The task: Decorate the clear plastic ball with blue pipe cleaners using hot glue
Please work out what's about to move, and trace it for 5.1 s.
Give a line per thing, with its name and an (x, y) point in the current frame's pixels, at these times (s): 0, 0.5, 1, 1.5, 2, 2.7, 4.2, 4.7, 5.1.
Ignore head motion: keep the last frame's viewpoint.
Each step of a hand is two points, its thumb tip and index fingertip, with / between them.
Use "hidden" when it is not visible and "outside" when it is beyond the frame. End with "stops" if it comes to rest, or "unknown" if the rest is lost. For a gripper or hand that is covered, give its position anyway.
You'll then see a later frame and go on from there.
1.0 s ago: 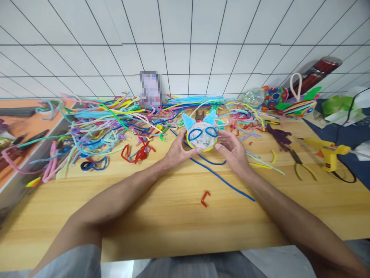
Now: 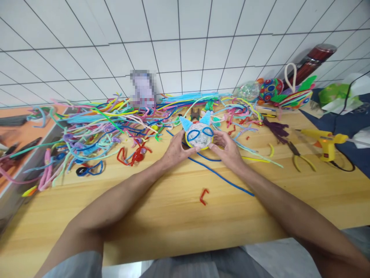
yellow hot glue gun: (326, 139) (326, 139) (326, 139) (325, 139) (342, 121) (247, 140) (222, 163) stops
left hand: (200, 149)/(192, 131) (200, 149)/(191, 132) (199, 147)/(192, 133) (202, 149)/(191, 131) (202, 145)/(196, 129) (206, 142)/(198, 125) (200, 152)/(203, 125) stops
right hand: (207, 144)/(210, 133) (211, 140)/(215, 129) (274, 134)/(271, 136) (313, 138)/(323, 145) (308, 129)/(314, 131) (234, 147)/(232, 144) (224, 164)/(215, 157) (226, 161)/(217, 158) (226, 162)/(218, 159)

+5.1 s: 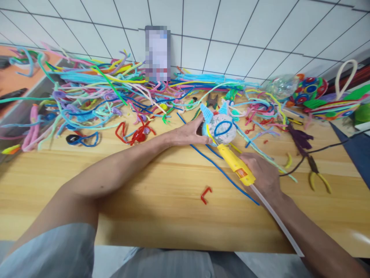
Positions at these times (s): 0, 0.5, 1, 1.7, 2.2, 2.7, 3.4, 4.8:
yellow hot glue gun: (236, 164) (236, 164) (237, 165) (238, 165) (238, 164) (238, 164) (239, 165) (360, 165)
right hand: (239, 164)/(232, 159) (239, 163)/(234, 161) (239, 164)/(235, 162) (239, 165)/(237, 162) (240, 164)/(235, 161) (241, 163)/(236, 162) (243, 165)/(237, 163) (343, 162)/(347, 175)

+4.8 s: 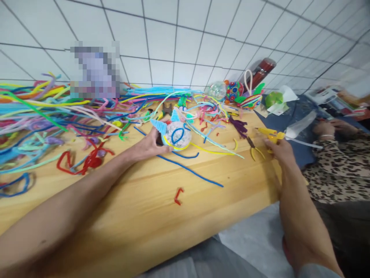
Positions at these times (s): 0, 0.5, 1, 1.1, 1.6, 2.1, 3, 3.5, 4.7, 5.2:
clear plastic ball with light blue ears and pipe cleaner trim: (177, 136) (172, 127) (165, 118) (163, 116) (175, 133) stops
long dark blue pipe cleaner: (190, 171) (190, 171) (157, 159) (168, 156) (199, 146) (196, 147) (197, 150) stops
left hand: (175, 152)/(173, 121) (169, 139)/(170, 109) unknown
right hand: (264, 137)/(269, 144) (189, 167)/(190, 168) (163, 159)/(163, 162) (170, 157)/(170, 158) (186, 143)/(189, 146) (183, 145)/(186, 148) stops

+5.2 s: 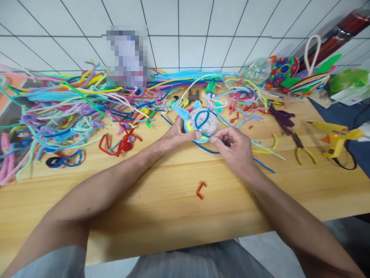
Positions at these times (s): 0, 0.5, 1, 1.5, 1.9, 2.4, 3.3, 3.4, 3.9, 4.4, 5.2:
long dark blue pipe cleaner: (230, 144) (228, 144) (220, 140) (212, 139) (211, 137) (210, 134) (210, 134) (210, 134) (208, 134) (208, 134) (210, 137)
left hand: (204, 136)/(199, 102) (203, 136)/(199, 103) (200, 135)/(199, 106) (200, 133)/(206, 108) (201, 134)/(205, 105) (202, 128)/(205, 106) (199, 127)/(205, 110) (201, 132)/(206, 107) (199, 124)/(204, 106) (193, 117)/(205, 116) (189, 116)/(202, 119)
right hand: (212, 138)/(215, 141) (210, 138)/(215, 141) (207, 138)/(218, 128) (208, 140)/(216, 123) (210, 137)/(218, 122) (211, 136)/(219, 127) (210, 136)/(218, 126) (210, 135)/(218, 126) (208, 138)/(217, 127) (210, 137)/(218, 129) (214, 137)/(220, 145)

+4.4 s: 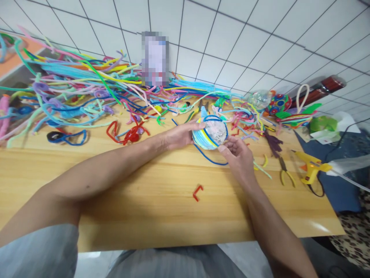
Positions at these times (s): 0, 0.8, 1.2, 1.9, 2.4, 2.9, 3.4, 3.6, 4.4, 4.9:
left hand: (207, 124)/(214, 126) (204, 123)/(211, 128) (207, 122)/(216, 127) (209, 132)/(211, 118) (209, 133)/(212, 120) (210, 133)/(213, 123) (210, 130)/(211, 130) (210, 131)/(211, 131) (209, 132)/(215, 128) (210, 130)/(211, 134)
right hand: (216, 145)/(222, 140) (220, 146)/(223, 154) (218, 147)/(221, 154) (220, 149)/(219, 150) (219, 149)/(221, 157) (217, 149)/(219, 157) (220, 150)/(212, 143) stops

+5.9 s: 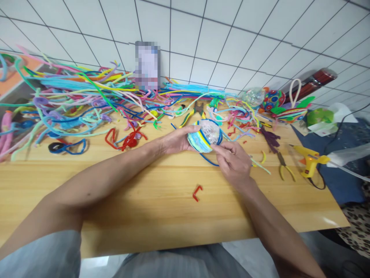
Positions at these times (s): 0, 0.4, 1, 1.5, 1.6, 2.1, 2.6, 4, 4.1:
long dark blue pipe cleaner: (210, 144) (210, 143) (210, 141) (210, 143) (211, 143) (211, 143) (203, 136) (205, 138) (205, 139)
left hand: (201, 126)/(208, 131) (203, 128)/(210, 131) (211, 137)/(209, 123) (210, 134)/(209, 125) (210, 134)/(209, 127) (210, 134)/(210, 130) (213, 150)/(200, 112) (212, 143)/(202, 119) (211, 143)/(201, 121)

